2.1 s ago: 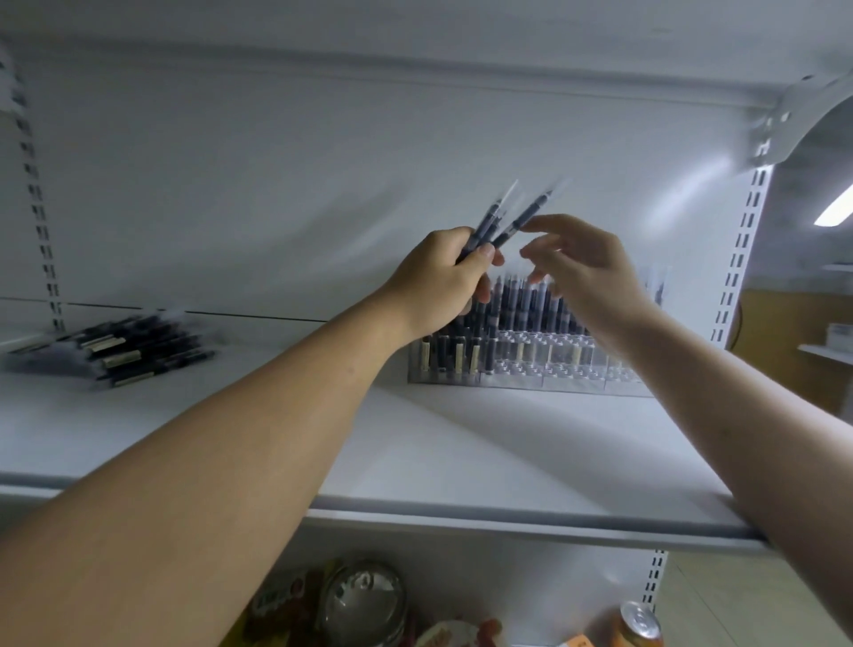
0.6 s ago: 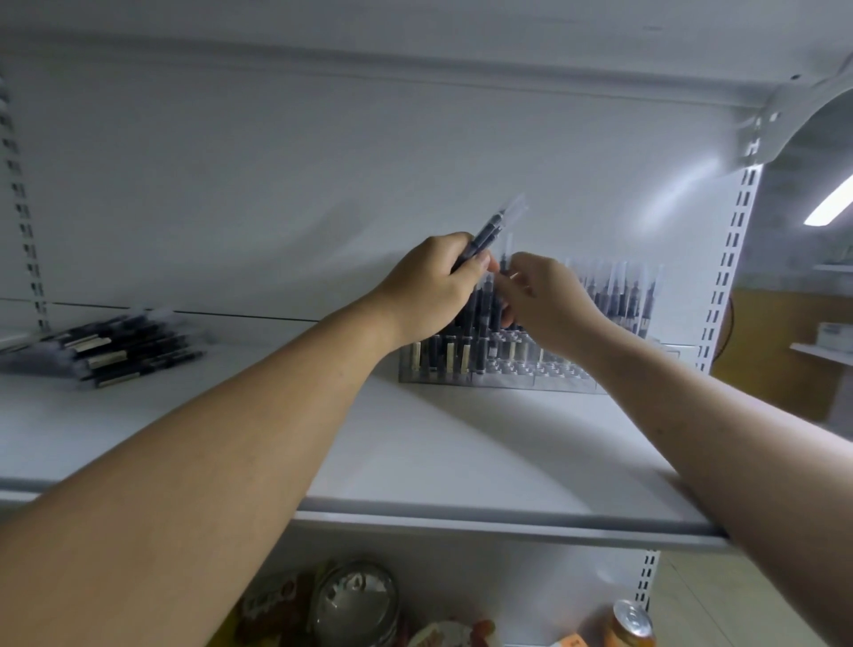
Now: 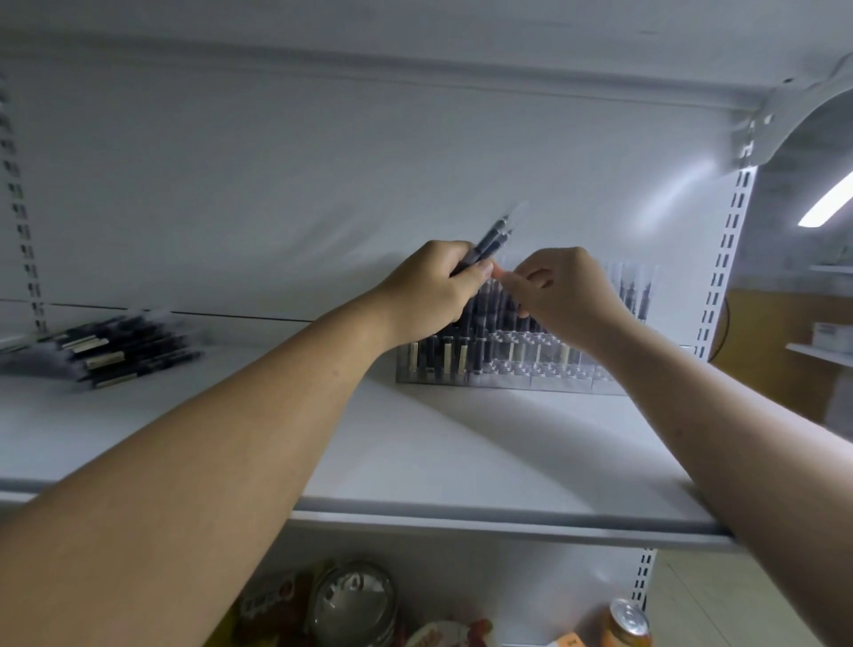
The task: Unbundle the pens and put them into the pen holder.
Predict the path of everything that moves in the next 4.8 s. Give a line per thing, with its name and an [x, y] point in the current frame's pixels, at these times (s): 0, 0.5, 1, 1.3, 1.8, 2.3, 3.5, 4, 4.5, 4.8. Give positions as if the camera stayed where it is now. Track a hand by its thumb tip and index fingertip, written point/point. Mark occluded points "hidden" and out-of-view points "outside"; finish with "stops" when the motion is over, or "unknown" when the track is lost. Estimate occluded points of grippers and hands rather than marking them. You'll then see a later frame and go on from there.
black pen with clear cap: [482, 252] [499, 257] [551, 257] [526, 278] [499, 307] [494, 326] hidden hidden hidden hidden
black pen with clear cap: [477, 248] [481, 255] [476, 251] [474, 250] [481, 244] [492, 248] [533, 268] [507, 300] [499, 315] [498, 320]
left hand: [480, 262]/[491, 280] [487, 269]/[495, 292] [474, 262]/[488, 285] [481, 253]/[480, 277] [474, 249]/[486, 267] [481, 251]/[496, 270] [501, 263]/[493, 230] [497, 271]/[484, 234] [498, 274]/[482, 236] [487, 265]/[470, 230]
right hand: [505, 272]/[510, 286] [520, 247]/[512, 256] [588, 217]/[571, 223] [556, 232]/[540, 244] [511, 265]/[499, 274] [497, 281]/[494, 257] [556, 235]/[545, 233] [520, 264]/[509, 263] [503, 276]/[500, 263] [511, 264]/[514, 238]

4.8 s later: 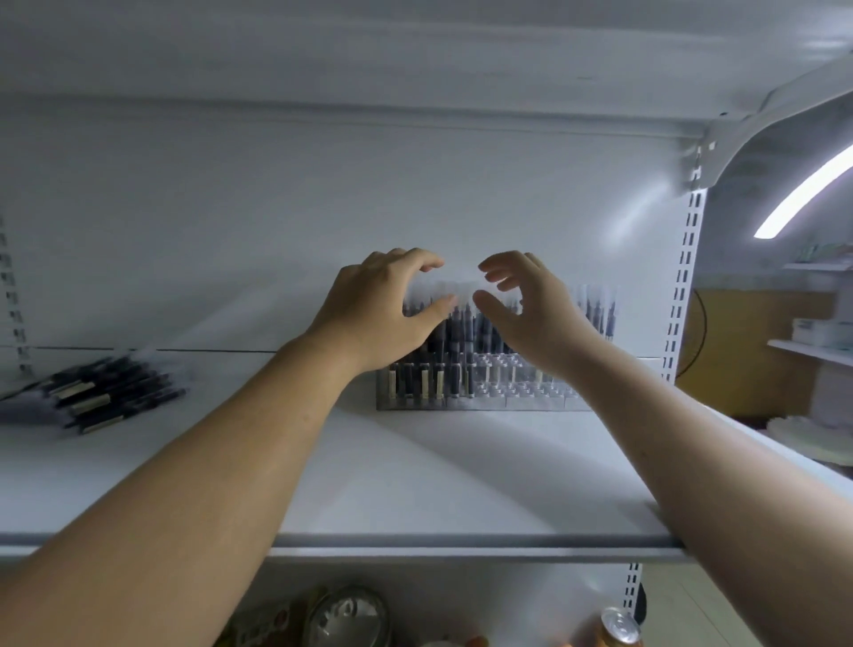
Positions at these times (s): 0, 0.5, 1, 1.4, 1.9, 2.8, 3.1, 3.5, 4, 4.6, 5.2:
bunch of black pens: hidden hidden [104, 401] [136, 391] [157, 372] [479, 224] [491, 257] [475, 270] [457, 251] [461, 250] [465, 255]
black pen with clear cap: hidden hidden hidden hidden hidden hidden hidden [488, 291] [508, 300] [482, 336] [481, 347]
left hand: [455, 297]/[440, 263] [284, 269]/[273, 247] [123, 391]/[88, 385] [125, 413]/[80, 410] [154, 386]/[116, 409] [482, 237]/[486, 257] [496, 272]/[501, 283] [477, 286]/[484, 299] [459, 265]/[473, 278] [457, 265]/[474, 275] [462, 272]/[479, 279]
right hand: [480, 293]/[482, 267] [306, 291]/[313, 255] [182, 352]/[186, 335] [219, 345]/[216, 345] [228, 328]/[216, 341] [514, 174]/[518, 206] [524, 222]/[520, 249] [511, 258]/[502, 277] [526, 266]/[516, 266] [487, 299]/[482, 314] [503, 283]/[499, 277]

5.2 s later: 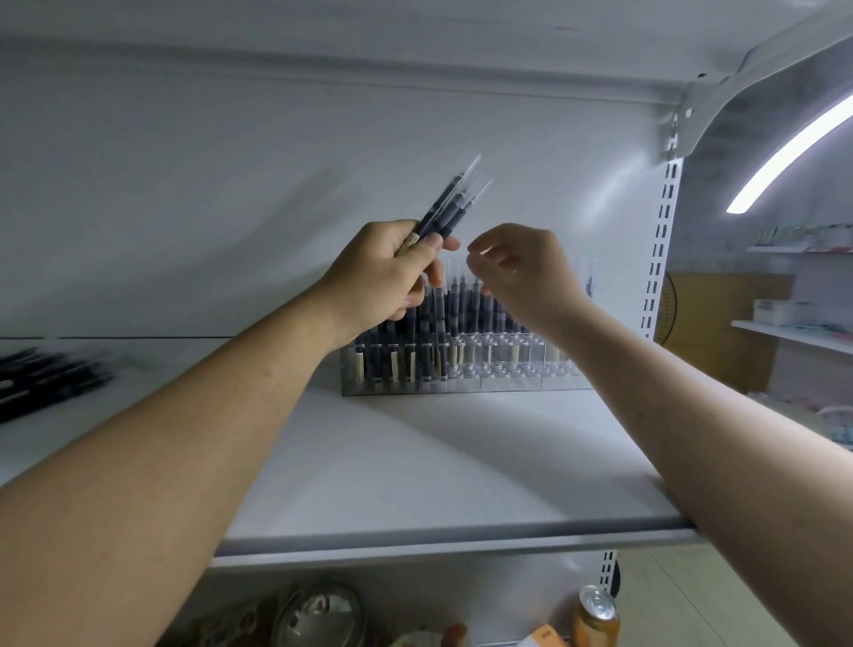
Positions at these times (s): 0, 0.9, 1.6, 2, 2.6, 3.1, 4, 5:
black pen with clear cap: hidden [507, 244] [460, 311] [458, 324] [455, 326] hidden hidden hidden
black pen with clear cap: hidden hidden hidden hidden [460, 232] [487, 271] [461, 317] [461, 324]
black pen with clear cap: hidden hidden hidden hidden hidden [440, 225] [454, 230] [513, 232]
left hand: [431, 242]/[449, 251] [432, 235]/[445, 258] [432, 240]/[447, 258] [432, 239]/[445, 258] [443, 247]/[452, 275] [435, 246]/[444, 274] [445, 253]/[447, 282] [454, 261]/[448, 228]
right hand: [475, 256]/[471, 250] [531, 224]/[512, 222] [469, 275]/[460, 285] [465, 291]/[470, 308] [481, 224]/[474, 236] [512, 226]/[502, 236] [469, 279]/[470, 290] [523, 209]/[513, 216]

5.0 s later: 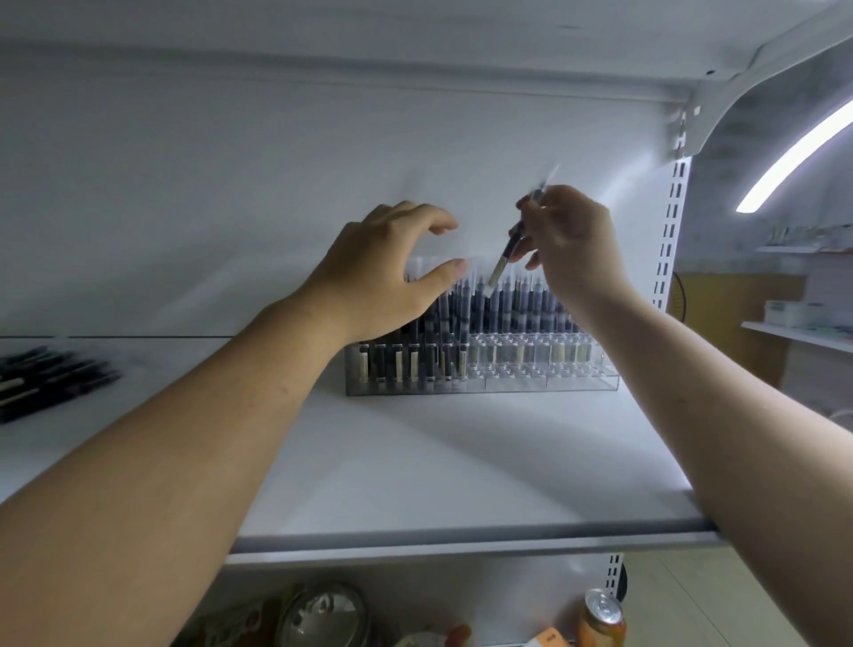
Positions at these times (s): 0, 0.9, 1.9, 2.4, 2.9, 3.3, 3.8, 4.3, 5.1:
black pen with clear cap: [518, 232] [476, 319] hidden hidden hidden hidden hidden hidden hidden
bunch of black pens: hidden hidden hidden [42, 379] [67, 382] [80, 374] [151, 245] [450, 204] [440, 240]
black pen with clear cap: hidden hidden hidden hidden hidden hidden hidden [468, 211] [495, 277]
left hand: [459, 261]/[452, 228] [458, 271]/[444, 234] [182, 275]/[165, 252] [41, 402]/outside [55, 396]/[22, 399] [33, 391]/[53, 389] [131, 277]/[138, 302] [445, 236]/[452, 246] [429, 267]/[449, 273]
right hand: [528, 208]/[518, 216] [476, 300]/[478, 315] [228, 228]/[240, 223] [105, 305]/[114, 298] [144, 325]/[148, 334] [155, 316]/[162, 333] [259, 209]/[259, 235] [494, 191]/[489, 209] [508, 246]/[506, 256]

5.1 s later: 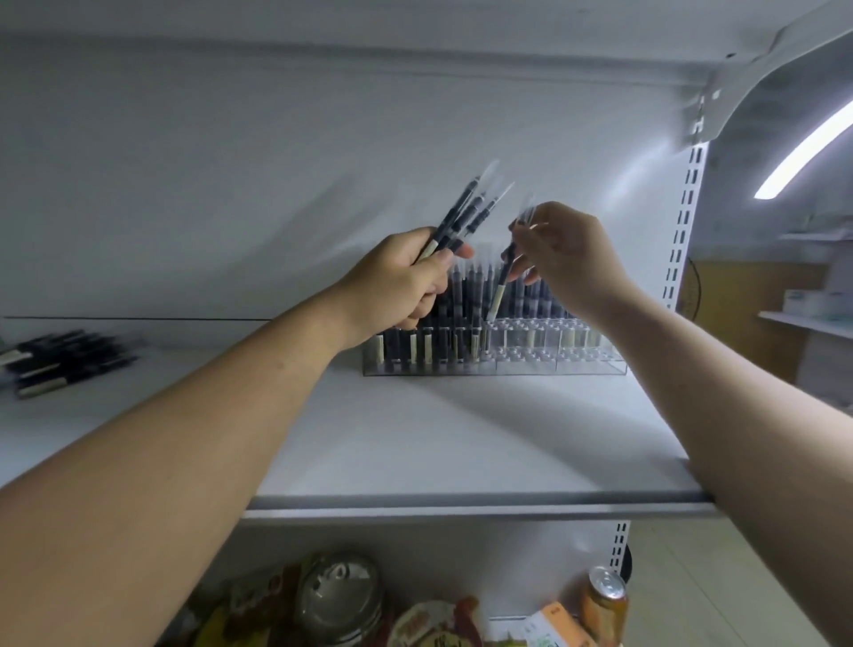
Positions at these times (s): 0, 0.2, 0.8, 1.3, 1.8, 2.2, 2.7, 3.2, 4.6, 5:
black pen with clear cap: [508, 263] [499, 273] [488, 310] [488, 314] hidden hidden hidden hidden hidden hidden
black pen with clear cap: hidden hidden hidden [477, 238] [494, 242] [515, 264] [495, 297] [489, 311] hidden hidden
black pen with clear cap: hidden hidden hidden hidden hidden hidden hidden [466, 241] [514, 270] [501, 303]
left hand: [444, 253]/[463, 259] [449, 256]/[466, 269] [449, 257]/[466, 272] [450, 257]/[466, 272] [452, 260]/[464, 280] [443, 255]/[455, 276] [444, 256]/[457, 273] [445, 258]/[457, 275] stops
right hand: [521, 233]/[519, 243] [508, 240]/[505, 247] [491, 281]/[501, 293] [514, 238]/[506, 232] [528, 214]/[519, 229] [534, 214]/[530, 222] [495, 255]/[494, 259] [500, 256]/[504, 257] [530, 229]/[528, 228] [505, 268]/[503, 266]

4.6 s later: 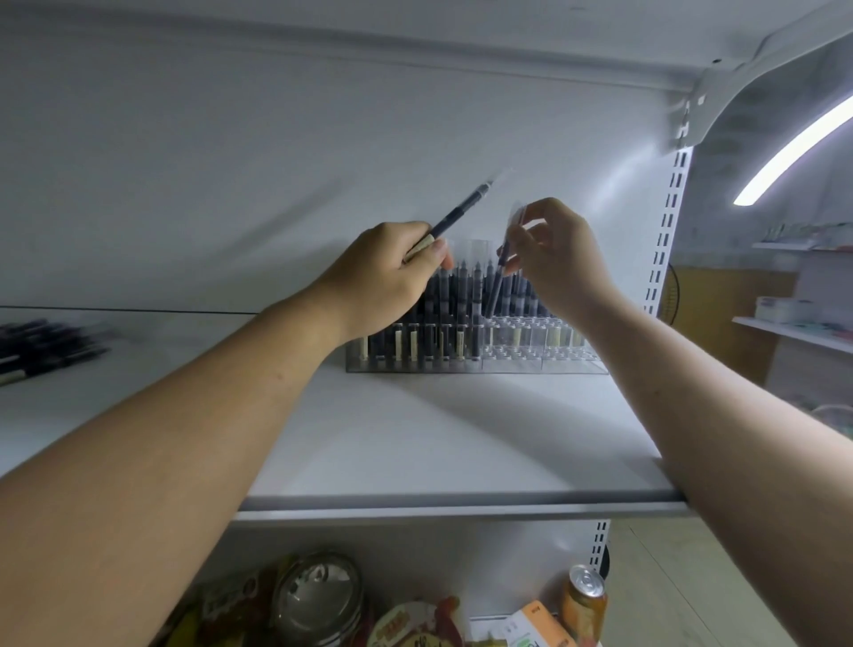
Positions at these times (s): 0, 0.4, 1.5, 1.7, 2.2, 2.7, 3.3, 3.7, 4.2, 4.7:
black pen with clear cap: [501, 267] [488, 300] hidden hidden hidden hidden hidden hidden hidden hidden
black pen with clear cap: [450, 219] [455, 225] [536, 224] [513, 252] [492, 304] [489, 306] hidden hidden hidden hidden
bunch of black pens: hidden hidden hidden hidden hidden hidden hidden [4, 355] [43, 344] [63, 353]
left hand: [438, 240]/[445, 272] [439, 245]/[447, 276] [460, 250]/[459, 236] [460, 257]/[453, 220] [462, 260]/[450, 225] [457, 258]/[446, 224] [282, 210]/[272, 181] [61, 293]/[51, 268] [59, 366]/[7, 369] [39, 367]/[12, 371]
right hand: [518, 226]/[516, 225] [492, 265]/[491, 264] [551, 201]/[542, 202] [522, 225]/[516, 223] [499, 271]/[498, 278] [504, 247]/[510, 241] [313, 198]/[326, 174] [65, 241]/[87, 223] [143, 291]/[148, 288] [153, 293]/[155, 303]

